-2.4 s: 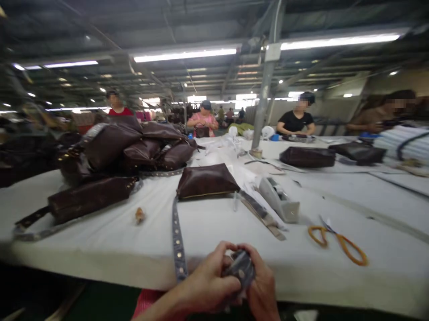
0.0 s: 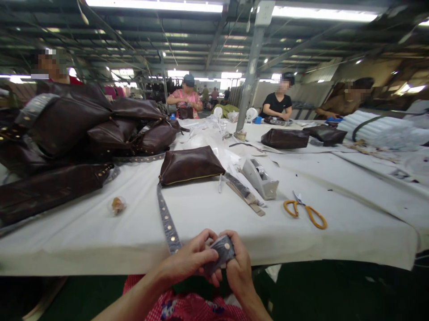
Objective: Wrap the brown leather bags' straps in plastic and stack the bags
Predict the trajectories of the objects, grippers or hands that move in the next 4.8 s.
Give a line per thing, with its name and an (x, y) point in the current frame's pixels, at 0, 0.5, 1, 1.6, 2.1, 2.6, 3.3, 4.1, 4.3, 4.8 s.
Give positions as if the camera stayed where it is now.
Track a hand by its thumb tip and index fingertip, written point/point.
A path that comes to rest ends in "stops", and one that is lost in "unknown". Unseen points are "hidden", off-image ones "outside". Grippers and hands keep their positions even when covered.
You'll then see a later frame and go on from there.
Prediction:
brown leather bag with studded strap: (190, 165) (187, 165) (185, 165) (181, 165) (183, 165) (186, 165) (188, 167) stops

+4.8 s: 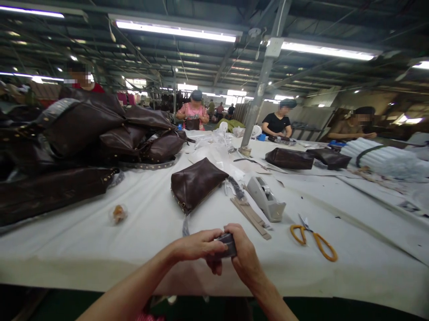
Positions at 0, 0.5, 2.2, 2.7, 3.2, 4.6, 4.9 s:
brown leather bag with studded strap: (196, 184) (197, 183) hidden (193, 186) (186, 196) (200, 203) (208, 206)
left hand: (229, 248)/(228, 250) (219, 244)/(221, 240) unknown
right hand: (233, 246)/(223, 233) (221, 239)/(220, 228) (238, 197)/(241, 197) (234, 198)/(232, 198) (211, 242)/(204, 238) (234, 238)/(238, 237) (228, 245)/(229, 244)

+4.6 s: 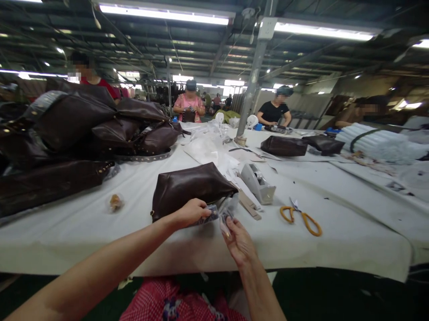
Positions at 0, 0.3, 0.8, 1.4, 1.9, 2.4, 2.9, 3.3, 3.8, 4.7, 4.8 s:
brown leather bag with studded strap: (192, 188) (199, 190) (200, 188) (201, 191) (200, 189) (202, 188) (209, 188) (208, 191) stops
left hand: (212, 214)/(210, 217) (215, 218)/(215, 221) (219, 214)/(213, 219) (218, 219)/(218, 221) (223, 217)/(219, 222) (220, 215)/(219, 217) (230, 199)/(224, 204) (231, 194)/(226, 198) (233, 189)/(230, 195) (226, 184)/(229, 189) (224, 193)/(229, 193)
right hand: (224, 217)/(228, 218) (216, 223)/(219, 223) (219, 223)/(220, 220) (223, 220)/(224, 219) (221, 225)/(221, 221) (220, 224)/(219, 222) (231, 213)/(224, 211) (233, 209)/(236, 197) (232, 195)/(228, 181) (232, 189)/(229, 179) (234, 188)/(229, 181)

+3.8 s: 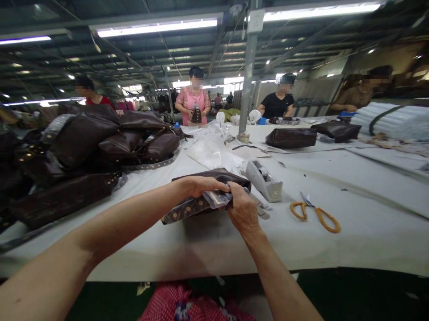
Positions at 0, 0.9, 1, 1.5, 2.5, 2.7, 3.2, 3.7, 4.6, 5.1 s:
left hand: (231, 190)/(228, 196) (224, 186)/(228, 191) (222, 195)/(227, 194) (227, 199)/(226, 199) (220, 186)/(221, 190) (223, 191)/(224, 192) (221, 192)/(219, 192) (206, 176)/(207, 179) unknown
right hand: (232, 197)/(227, 182) (231, 190)/(228, 180) (233, 189)/(228, 182) (238, 185)/(233, 177) (223, 201)/(220, 179) (224, 205)/(222, 179) (225, 205)/(234, 176) (257, 212)/(256, 213) (260, 206)/(258, 209) (252, 204)/(252, 203)

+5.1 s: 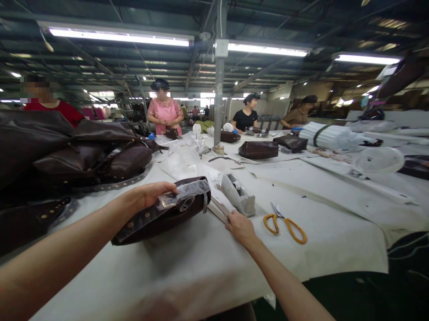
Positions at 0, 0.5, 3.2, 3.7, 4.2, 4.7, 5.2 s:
tan paper strip: hidden (218, 213) (208, 230) (202, 232) (200, 227) (192, 215) (189, 207)
right hand: (229, 224)/(229, 222) (224, 222)/(226, 223) (202, 226)/(209, 232) (196, 227)/(202, 233) (193, 219)/(198, 225) (184, 204)/(184, 206) (185, 199)/(188, 205)

